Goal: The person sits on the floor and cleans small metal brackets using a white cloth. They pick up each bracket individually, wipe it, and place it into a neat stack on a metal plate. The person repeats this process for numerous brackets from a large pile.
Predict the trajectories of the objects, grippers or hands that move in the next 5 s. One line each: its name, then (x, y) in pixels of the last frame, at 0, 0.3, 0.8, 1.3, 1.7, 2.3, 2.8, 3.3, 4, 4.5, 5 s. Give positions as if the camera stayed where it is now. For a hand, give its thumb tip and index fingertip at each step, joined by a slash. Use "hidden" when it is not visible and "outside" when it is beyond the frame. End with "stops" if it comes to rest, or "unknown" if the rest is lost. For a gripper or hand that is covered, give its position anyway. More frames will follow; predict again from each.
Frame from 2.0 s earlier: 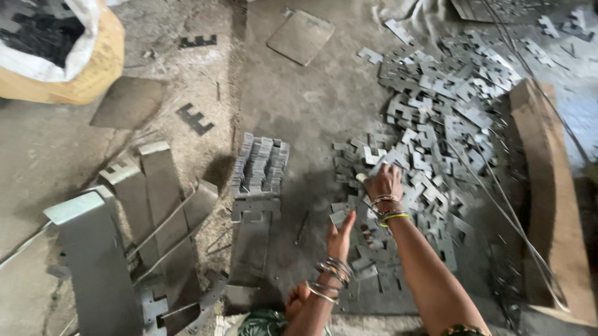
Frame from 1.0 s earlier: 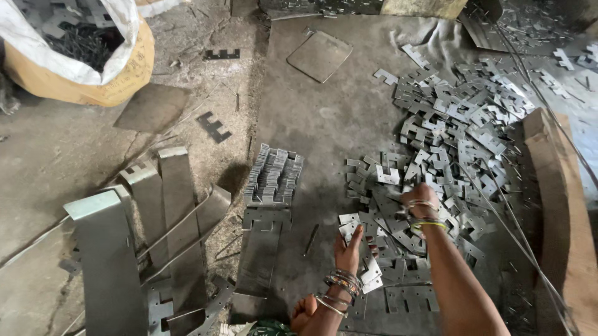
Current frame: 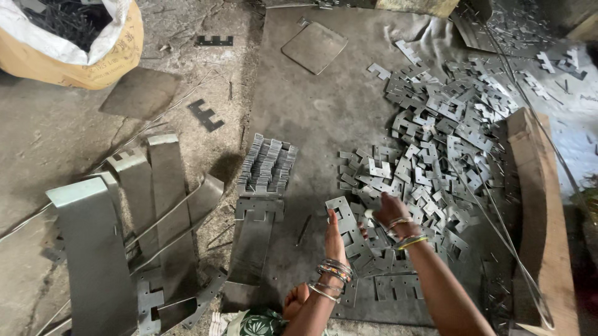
bunch of notched metal brackets: (349, 230) (347, 230) (349, 230) (349, 232) (349, 229) (352, 235) (346, 228) (335, 230) (336, 227) (338, 231) (342, 237)
left hand: (331, 213)/(331, 213) (330, 211)/(332, 212) (323, 213)/(336, 215) (324, 208)/(335, 209) (319, 208)/(355, 216) (329, 205)/(348, 214) (322, 204)/(344, 203) (305, 203)/(325, 207) (317, 204)/(344, 211) (318, 204)/(342, 211) (317, 204)/(352, 219)
right hand: (372, 208)/(383, 199) (369, 210)/(374, 201) (383, 229)/(385, 216) (389, 217)/(387, 206) (381, 211)/(380, 190) (381, 188)/(376, 192) (353, 205)/(370, 191) (374, 200)/(374, 188) (367, 238)/(377, 231) (384, 236)/(384, 225) (367, 248)/(352, 239)

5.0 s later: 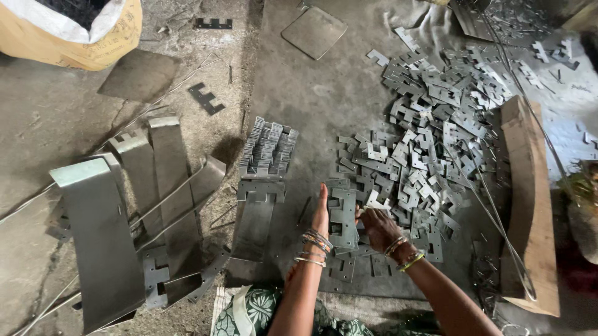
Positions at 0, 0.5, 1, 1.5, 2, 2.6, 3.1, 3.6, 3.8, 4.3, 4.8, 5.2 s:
bunch of notched metal brackets: (342, 215) (342, 210) (334, 210) (337, 212) (334, 208) (346, 216) (347, 216) (345, 215) (348, 218) (344, 222) (343, 236) (337, 234)
left hand: (319, 183)/(352, 198) (328, 186)/(336, 187) (315, 185)/(337, 191) (319, 186)/(345, 196) (315, 185)/(336, 191) (335, 191)/(355, 202) (337, 194)/(356, 205) (334, 190)/(352, 202) (334, 191)/(357, 203) (342, 200)/(350, 204) (345, 217)/(356, 223) (336, 211)/(351, 215)
right hand: (365, 226)/(352, 217) (375, 219)/(375, 209) (383, 237)/(383, 232) (378, 213)/(377, 207) (368, 209)/(372, 200) (410, 244)/(402, 229) (383, 239)/(385, 221) (396, 218)/(393, 216) (399, 230)/(399, 216) (409, 259)/(408, 251) (349, 261)/(368, 234) (380, 237)/(386, 229)

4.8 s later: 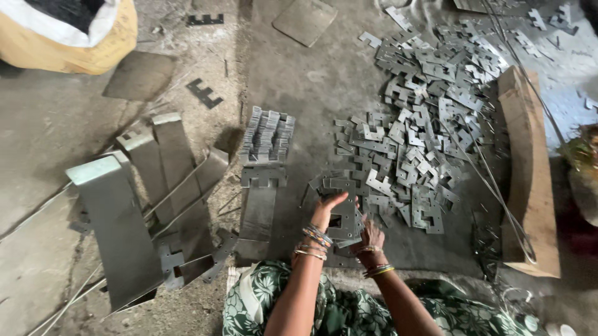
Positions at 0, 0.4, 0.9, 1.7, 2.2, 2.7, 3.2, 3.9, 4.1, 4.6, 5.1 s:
bunch of notched metal brackets: (342, 211) (336, 207) (350, 194) (348, 231) (345, 224) (334, 233) (333, 225) (255, 195) (265, 172) stops
left hand: (342, 192)/(354, 198) (333, 186)/(348, 190) (363, 207)/(357, 198) (344, 188)/(338, 214) (323, 180)/(342, 194) (272, 181)/(273, 171) (268, 175)/(269, 170) (247, 143)/(236, 136) (231, 143)/(231, 138) (232, 133)/(228, 127) (276, 242)/(277, 238)
right hand: (350, 235)/(367, 208) (377, 209)/(381, 201) (391, 226)/(395, 207) (355, 245)/(367, 218) (341, 245)/(364, 212) (341, 246)/(347, 228) (334, 239)/(343, 219) (261, 206)/(258, 182) (260, 182)/(267, 156) (255, 181)/(276, 147) (259, 182)/(252, 157)

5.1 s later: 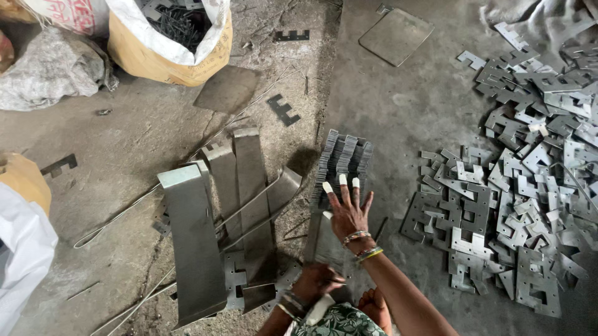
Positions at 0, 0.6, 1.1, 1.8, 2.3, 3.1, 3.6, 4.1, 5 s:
small bunch of notched metal brackets: hidden hidden hidden (486, 276) (480, 281) (479, 277) (468, 279) (475, 275) (468, 284)
left hand: (344, 286)/(345, 280) (363, 287)/(363, 273) (471, 252)/(477, 250) (488, 262)/(485, 271) (484, 260)/(481, 265) (493, 269)/(485, 261) (473, 257)/(465, 251) (475, 247)/(481, 253) (476, 260)/(459, 255)
right hand: (332, 214)/(328, 187) (347, 213)/(347, 181) (547, 280)/(560, 275) (567, 285)/(570, 285) (594, 277)/(589, 246) (572, 281)/outside (547, 281)/(540, 268) (539, 237)/(568, 239) (574, 313)/(596, 291)

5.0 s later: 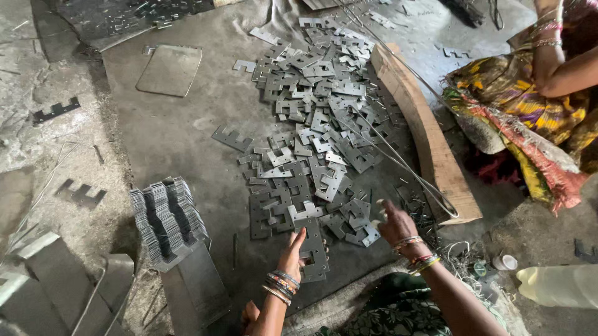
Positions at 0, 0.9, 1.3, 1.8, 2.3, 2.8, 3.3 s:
small bunch of notched metal brackets: (311, 248) (315, 253) (311, 249) (298, 238) (300, 239) (299, 240) (306, 252)
left hand: (301, 229)/(300, 228) (299, 229)/(311, 229) (313, 244)/(299, 224) (306, 240)/(296, 222) (305, 235)/(286, 222) (306, 236)/(295, 220) (313, 236)/(302, 228)
right hand: (372, 222)/(375, 199) (354, 221)/(365, 206) (353, 224)/(375, 205) (314, 268)/(310, 244) (321, 263)/(318, 241) (310, 272)/(307, 251) (362, 227)/(376, 207)

